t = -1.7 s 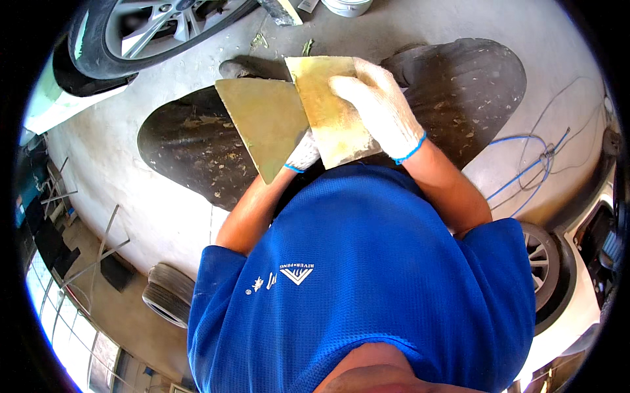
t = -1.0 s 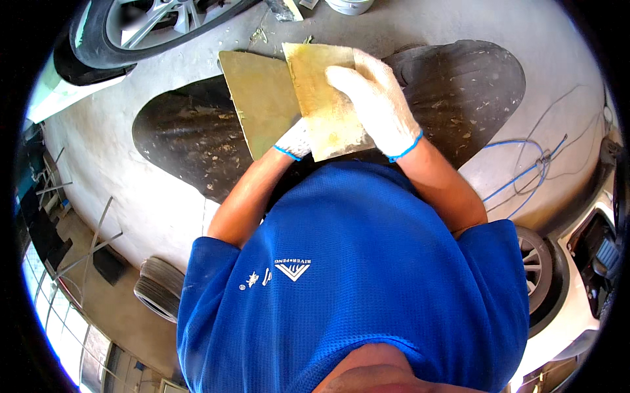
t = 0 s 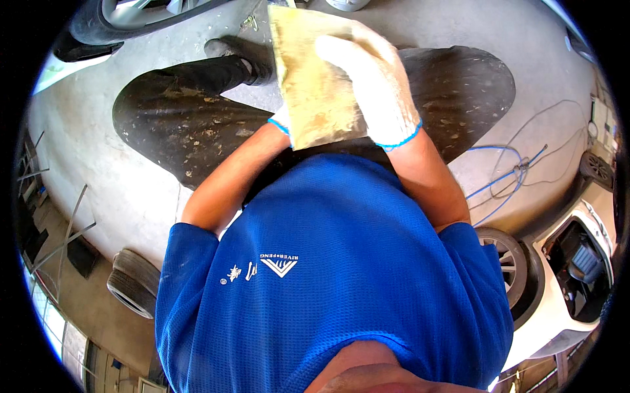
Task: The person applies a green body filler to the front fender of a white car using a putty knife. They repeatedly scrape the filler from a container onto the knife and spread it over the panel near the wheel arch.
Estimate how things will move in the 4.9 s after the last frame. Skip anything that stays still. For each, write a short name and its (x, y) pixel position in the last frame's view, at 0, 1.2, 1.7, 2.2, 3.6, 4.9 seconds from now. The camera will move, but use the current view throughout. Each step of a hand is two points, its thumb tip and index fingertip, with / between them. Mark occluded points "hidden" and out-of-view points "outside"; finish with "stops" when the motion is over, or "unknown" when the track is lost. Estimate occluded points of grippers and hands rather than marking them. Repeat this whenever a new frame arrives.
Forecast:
triangular putty knife with handle: (275, 59) (272, 47) (272, 50) (271, 53) (247, 91) (225, 93)
rectangular filler-stained spreader: (317, 79) (323, 47) (307, 73) (324, 62) (287, 78) (310, 61)
left hand: (328, 80)/(350, 71) (338, 94)/(345, 65) (350, 101)/(346, 70) (352, 111)/(353, 82) (331, 119)/(335, 76) (318, 95)/(332, 74)
right hand: (330, 45)/(314, 31) (330, 31)/(316, 19) (319, 43)/(311, 28) (333, 49)/(326, 36) (296, 52)/(292, 32) (313, 29)/(297, 17)

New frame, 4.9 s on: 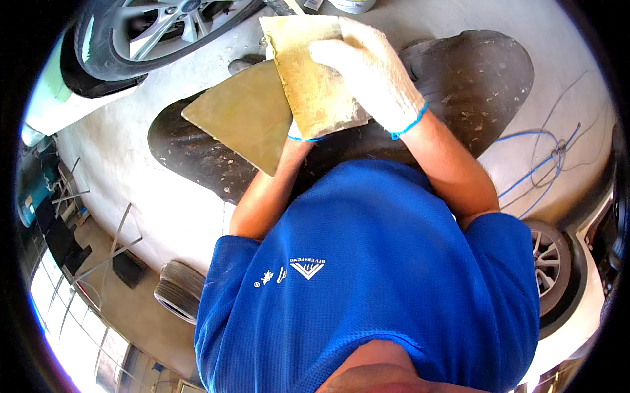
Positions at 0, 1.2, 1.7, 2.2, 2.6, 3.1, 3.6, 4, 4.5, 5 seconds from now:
triangular putty knife with handle: (251, 113) (303, 118) (276, 73) (277, 45) (277, 20) (331, 83) (339, 48) (337, 67) (275, 39) (240, 55)
rectangular filler-stained spreader: (313, 77) (316, 73) (332, 57) (304, 97) (393, 21) (339, 27) (372, 19) (333, 62) (357, 2) (269, 80)
left hand: (339, 103)/(350, 80) (355, 91)/(360, 65) (330, 78)/(355, 69) (355, 94)/(345, 68) (312, 70)/(305, 57) (344, 94)/(342, 84) (345, 102)/(345, 85) (338, 102)/(337, 94) (290, 90)/(291, 87) (267, 93)/(268, 93)
right hand: (307, 47)/(292, 37) (321, 41)/(304, 33) (333, 49)/(318, 40) (314, 64)/(299, 48) (413, 4)/outside (359, 4)/outside (368, 3)/outside (337, 39)/(330, 29) (347, 5)/outside (281, 67)/(266, 61)

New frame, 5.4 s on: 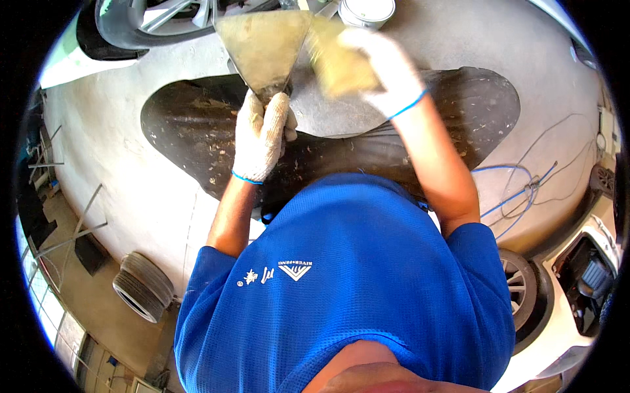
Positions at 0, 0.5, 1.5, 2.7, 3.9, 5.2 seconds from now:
triangular putty knife with handle: (265, 54) (324, 75) (293, 64) (284, 71) (299, 68) (264, 75)
rectangular filler-stained spreader: (339, 59) (372, 55) (343, 21) (326, 56) hidden (344, 26)
left hand: (285, 93)/(286, 90) (303, 115)/(306, 108) (297, 102)/(301, 100) (292, 104)/(289, 96) (291, 113)/(289, 107) (284, 104)/(285, 106)
right hand: (353, 31)/(342, 30) (371, 38)/(358, 31) (324, 52)/(319, 44) (376, 11)/(374, 13) unknown

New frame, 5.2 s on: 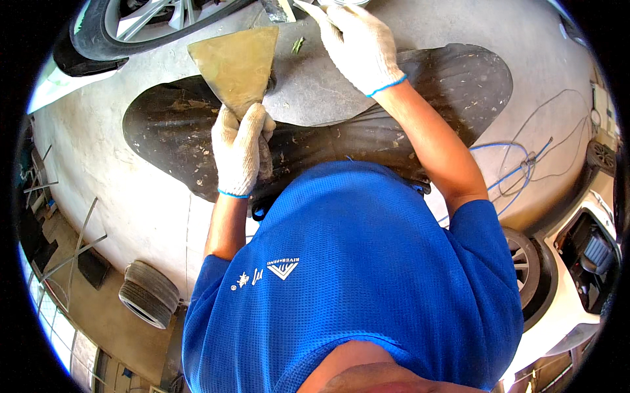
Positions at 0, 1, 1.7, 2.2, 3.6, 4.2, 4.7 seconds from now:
triangular putty knife with handle: (237, 73) (225, 78) (247, 83) (267, 89) (262, 76) (281, 75) (281, 76)
rectangular filler-stained spreader: (315, 12) (305, 59) (252, 61) (307, 56) (313, 6) (325, 47) (328, 50)
left hand: (260, 100)/(263, 101) (252, 106)/(248, 103) (271, 110)/(272, 109) (237, 126)/(241, 99) (278, 118)/(271, 108) (272, 105)/(277, 124) (276, 107)/(276, 122)
right hand: (309, 34)/(311, 30) (305, 42)/(294, 45) (267, 68)/(265, 60) (313, 61)/(298, 52) (310, 32)/(307, 25) (331, 52)/(319, 38) (332, 56)/(320, 49)

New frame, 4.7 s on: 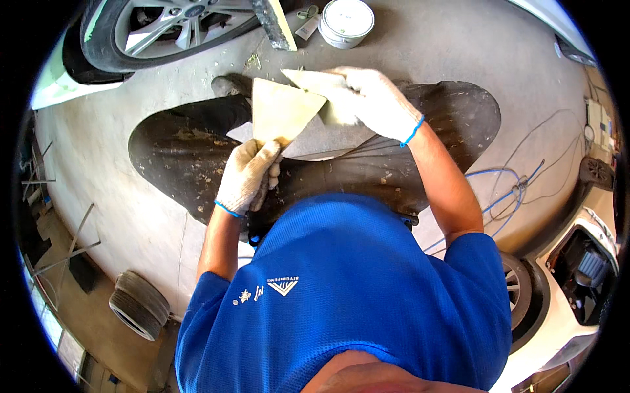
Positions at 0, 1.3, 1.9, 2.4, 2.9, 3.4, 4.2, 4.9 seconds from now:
triangular putty knife with handle: (282, 112) (306, 107) (347, 95) (286, 135) (267, 127) (250, 116) (253, 123) (290, 94)
rectangular filler-stained spreader: (327, 90) (305, 74) (324, 108) (226, 132) (236, 123) (236, 93) (235, 93) (244, 110)
left hand: (275, 142)/(275, 155) (310, 139)/(314, 143) (314, 143)/(295, 53) (191, 173)/(228, 53) (207, 141)/(255, 65) (201, 117)/(243, 51) (197, 122)/(238, 48) (216, 131)/(235, 49)
right hand: (330, 98)/(319, 88) (329, 105)/(318, 100) (367, 78)/(342, 70) (307, 112)/(289, 102) (253, 121)/(237, 102) (250, 117)/(241, 104) (254, 117)/(244, 94) (269, 102)/(258, 83)

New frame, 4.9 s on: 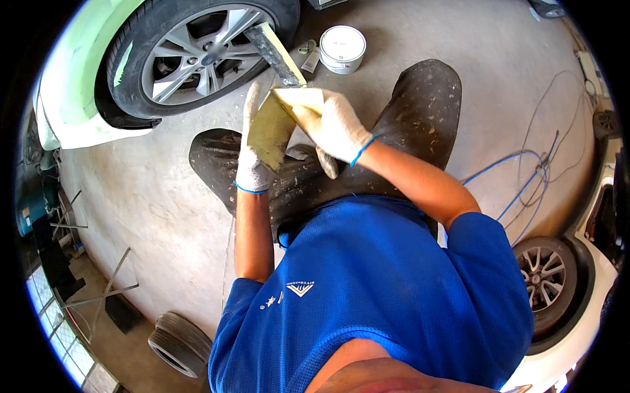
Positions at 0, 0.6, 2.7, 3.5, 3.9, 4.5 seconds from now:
triangular putty knife with handle: (306, 113) (294, 124) (294, 142) (288, 148) (313, 112) (302, 118)
left hand: (252, 144)/(254, 85) (254, 149)/(245, 89) (261, 121)/(283, 94) (223, 147)/(268, 84) (241, 143)/(263, 83) (227, 137)/(254, 81)
right hand: (290, 122)/(279, 108) (283, 132)/(272, 117) (290, 149)/(273, 139) (289, 138)/(270, 128) (297, 118)/(281, 107) (289, 128)/(277, 110)

